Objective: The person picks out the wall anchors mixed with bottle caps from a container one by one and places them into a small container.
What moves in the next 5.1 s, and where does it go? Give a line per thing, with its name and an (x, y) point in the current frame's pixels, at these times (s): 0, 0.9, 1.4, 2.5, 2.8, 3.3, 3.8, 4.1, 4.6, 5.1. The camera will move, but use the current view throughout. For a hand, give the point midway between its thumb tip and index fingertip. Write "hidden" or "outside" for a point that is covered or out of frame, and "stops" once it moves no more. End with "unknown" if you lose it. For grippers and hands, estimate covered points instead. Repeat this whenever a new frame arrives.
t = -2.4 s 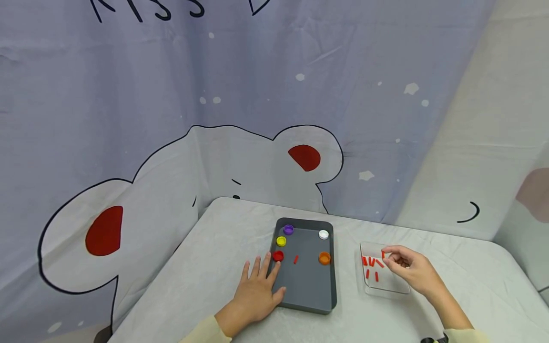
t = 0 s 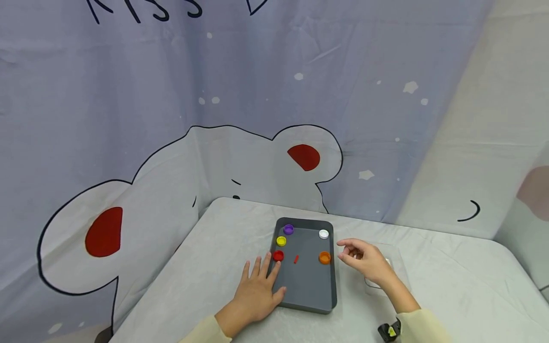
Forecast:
small red wall anchor: (296, 259) (296, 259) (296, 259) (296, 259) (296, 260) (296, 260) (297, 262) (297, 259) (307, 256) (320, 253)
right hand: (334, 249) (306, 252) (293, 253) (292, 260) (291, 262) (290, 263) (291, 264) (292, 262) (301, 256) (313, 254)

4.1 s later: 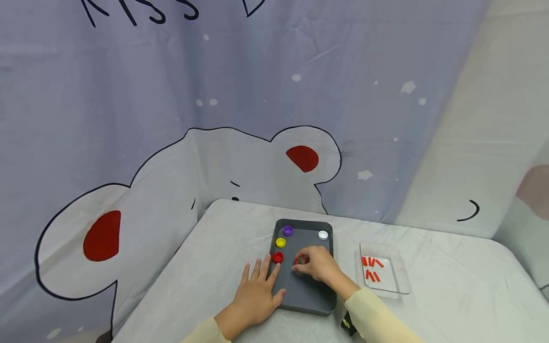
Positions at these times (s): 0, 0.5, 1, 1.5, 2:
small red wall anchor: (296, 261) (306, 258) (319, 254) (335, 254) (365, 256)
right hand: (291, 263) (300, 257) (312, 255) (329, 255) (358, 255)

